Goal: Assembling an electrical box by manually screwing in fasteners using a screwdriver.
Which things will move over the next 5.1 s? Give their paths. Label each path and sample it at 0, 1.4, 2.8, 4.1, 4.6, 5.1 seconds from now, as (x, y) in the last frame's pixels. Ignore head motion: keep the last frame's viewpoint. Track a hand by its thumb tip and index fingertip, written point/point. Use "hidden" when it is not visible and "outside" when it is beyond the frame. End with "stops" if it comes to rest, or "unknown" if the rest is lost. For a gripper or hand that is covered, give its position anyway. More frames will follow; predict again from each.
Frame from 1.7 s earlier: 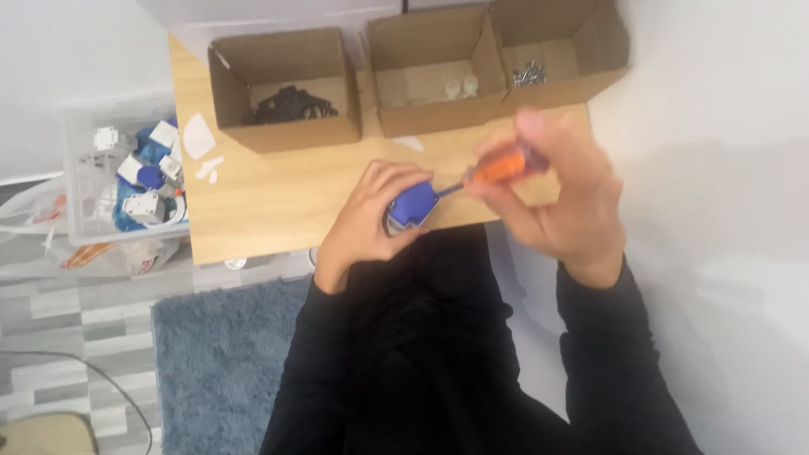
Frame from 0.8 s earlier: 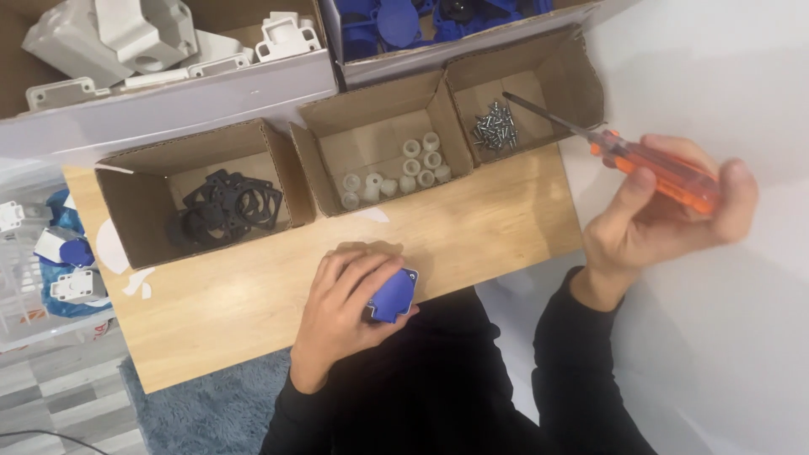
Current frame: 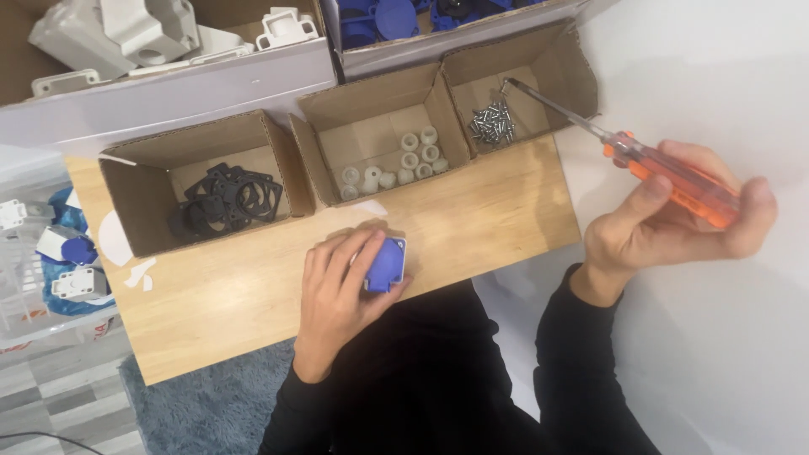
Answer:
orange-handled screwdriver: (626, 150) (617, 322) (548, 328) (473, 288) (478, 263) (475, 304)
white electrical box with blue lid: (384, 265) (384, 343) (384, 343) (388, 331) stops
small metal screw: (503, 88) (418, 279) (426, 372) (409, 343) (410, 322) (407, 350)
left hand: (410, 277)/(381, 230) (420, 320)/(404, 281) (436, 368)/(440, 351) (411, 289)/(407, 251) stops
right hand: (678, 176)/(761, 185) (710, 362)/outside (604, 310)/(645, 286) (499, 244)/(562, 259) (446, 228)/(526, 213) (493, 295)/(506, 269)

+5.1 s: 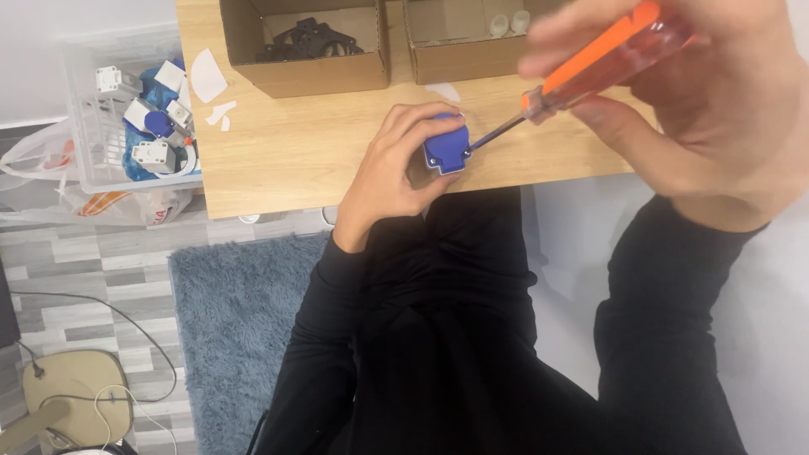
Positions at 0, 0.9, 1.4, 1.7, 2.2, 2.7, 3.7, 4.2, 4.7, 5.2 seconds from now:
orange-handled screwdriver: (551, 96) (559, 108) (557, 90) (558, 86) (553, 82) (562, 90) (552, 96) (539, 101) (533, 106) (532, 105)
right hand: (565, 110)/(608, 5) (582, 117)/outside (501, 75)/outside (486, 84)/outside (539, 109)/outside (465, 87)/outside (479, 93)/(568, 4) (533, 118)/outside (523, 113)/(540, 5) (497, 120)/(537, 25)

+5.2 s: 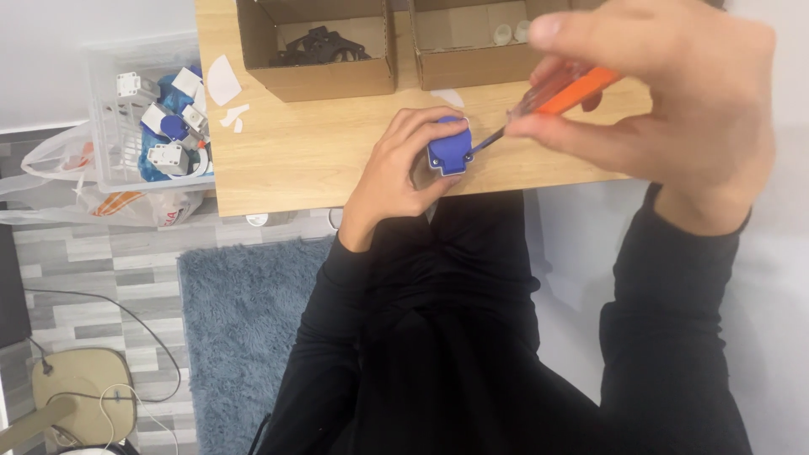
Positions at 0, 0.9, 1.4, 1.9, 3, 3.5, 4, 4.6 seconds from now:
orange-handled screwdriver: (536, 104) (518, 129) (571, 129) (578, 154) (530, 153) (550, 141) stops
left hand: (454, 185)/(467, 129) (461, 179)/(463, 128) (461, 187)/(475, 133) (464, 192)/(459, 128) (461, 190)/(450, 135) (466, 182)/(449, 121) (460, 180)/(448, 128) (455, 169)/(439, 107)
right hand: (502, 119)/(541, 26) (490, 148)/(553, 58) (575, 141)/(679, 45) (581, 111)/(585, 63) (505, 145)/(521, 124) (488, 122)/(497, 107) (504, 128)/(498, 107) (460, 180)/(471, 113)

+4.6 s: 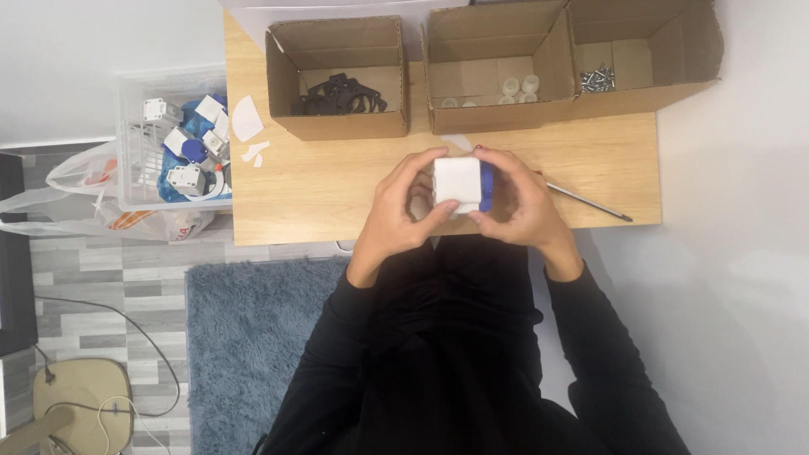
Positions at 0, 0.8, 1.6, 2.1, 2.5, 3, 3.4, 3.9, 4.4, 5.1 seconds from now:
white electrical box with blue lid: (461, 185) (468, 186) (468, 183) (470, 184) (467, 187) (465, 188) (465, 183) (463, 188) (464, 191) (209, 195)
left hand: (458, 207)/(445, 147) (470, 220)/(459, 160) (468, 221)/(456, 155) (463, 215)/(457, 160) (464, 215)/(463, 166) (459, 218)/(448, 146) (459, 217)/(455, 161) (463, 220)/(461, 171) (462, 219)/(455, 156) (187, 214)/(196, 151)
right hand: (462, 215)/(475, 153) (475, 215)/(476, 149) (474, 206)/(480, 144) (465, 212)/(475, 153) (469, 220)/(470, 152) (461, 222)/(476, 157) (461, 210)/(475, 151) (467, 217)/(475, 145) (460, 225)/(473, 164) (460, 217)/(448, 188)

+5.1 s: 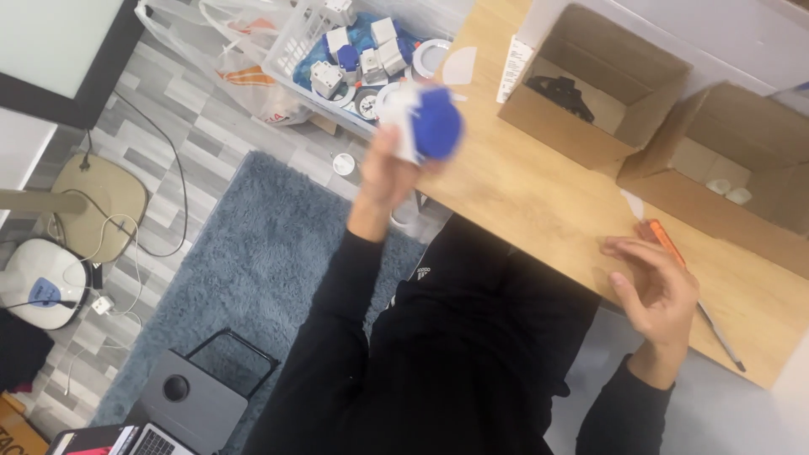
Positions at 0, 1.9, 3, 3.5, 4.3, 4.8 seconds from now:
blue socket cover with black insert: hidden hidden hidden hidden (637, 226) (590, 243)
left hand: (401, 130)/(431, 79) outside (776, 125)/outside unknown
right hand: (608, 276)/(619, 246) (578, 267)/(583, 249) (586, 264)/(591, 246) (589, 255)/(594, 238) (717, 234)/(733, 213) (677, 152)/(679, 142)

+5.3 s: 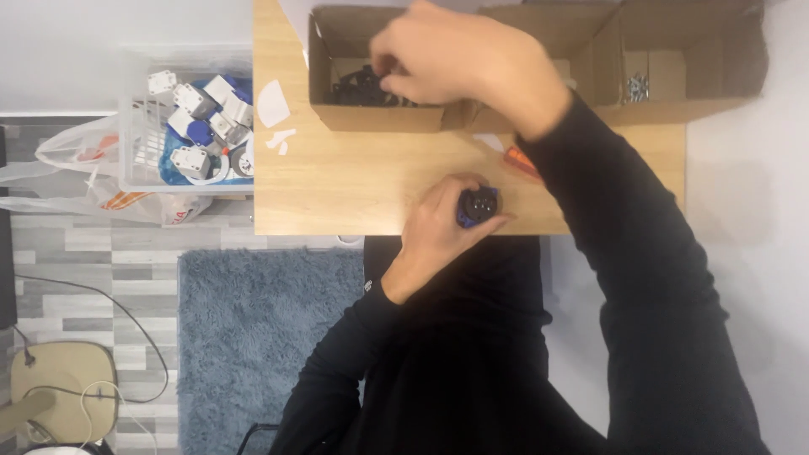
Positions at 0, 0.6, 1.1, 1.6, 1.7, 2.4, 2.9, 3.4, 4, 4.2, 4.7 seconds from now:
black rubber gasket: hidden hidden (458, 91) (477, 197) (479, 196) (482, 192) (481, 195) (481, 197) (479, 199) (478, 201) (473, 205)
left hand: (505, 217)/(474, 191) (511, 222)/(469, 183) (468, 227)/(443, 170) (466, 203)/(464, 191) (469, 204)/(467, 193) (473, 199)/(478, 200) (471, 203)/(477, 204) (471, 206)/(479, 203) (468, 210)/(471, 209) (466, 212)/(468, 213) (475, 237)/(475, 182)
right hand: (397, 75)/(390, 68) (366, 66)/(372, 71) (443, 85)/(442, 80) (494, 196)/(491, 179) (499, 201)/(498, 187) (495, 200)/(494, 199) (495, 206)/(494, 209) (494, 205)/(494, 207) (490, 210)/(491, 213) (488, 214)/(490, 213) (487, 217)/(488, 218)

